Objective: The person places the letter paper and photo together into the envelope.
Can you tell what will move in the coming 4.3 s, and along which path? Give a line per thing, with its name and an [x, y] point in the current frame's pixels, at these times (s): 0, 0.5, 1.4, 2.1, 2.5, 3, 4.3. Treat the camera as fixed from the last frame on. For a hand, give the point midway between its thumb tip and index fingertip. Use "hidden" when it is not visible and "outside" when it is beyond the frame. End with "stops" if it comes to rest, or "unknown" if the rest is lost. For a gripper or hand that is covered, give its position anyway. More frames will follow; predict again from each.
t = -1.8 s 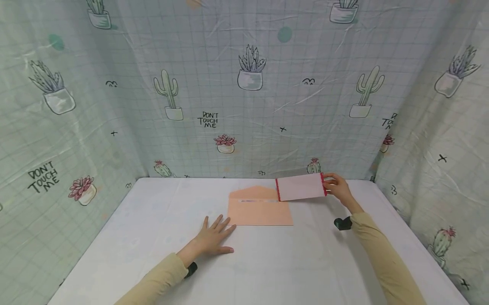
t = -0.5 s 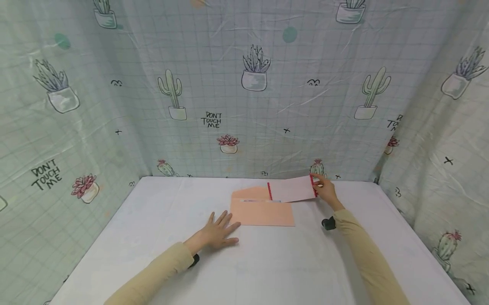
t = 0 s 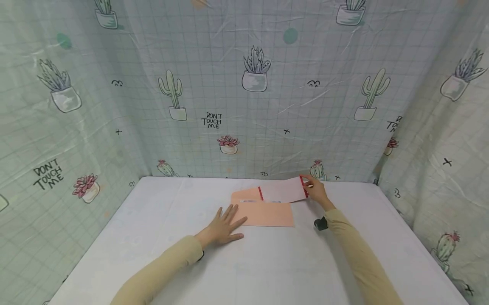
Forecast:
folded pink letter paper with red edges: [283, 191] [275, 192] [266, 192] [262, 194] stops
right hand: [301, 181] [292, 182] [282, 186] [279, 186] [278, 187] [280, 190] [279, 195]

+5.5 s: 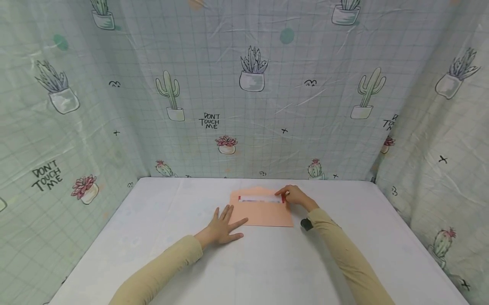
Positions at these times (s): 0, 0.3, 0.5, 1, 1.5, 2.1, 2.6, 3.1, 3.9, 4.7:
folded pink letter paper with red edges: [261, 197] [260, 198] [259, 198] [256, 199] [253, 198] [251, 200] [253, 200] [254, 200] [253, 200] hidden
right hand: [281, 197] [275, 198] [272, 199] [264, 199] [258, 199] [256, 202] [261, 201] [262, 201] [262, 205] [258, 206]

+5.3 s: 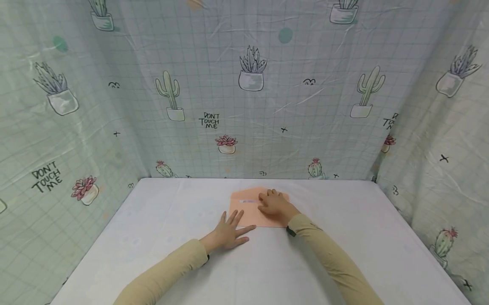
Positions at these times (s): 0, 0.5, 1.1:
right hand: [259, 206] [261, 206] [269, 208]

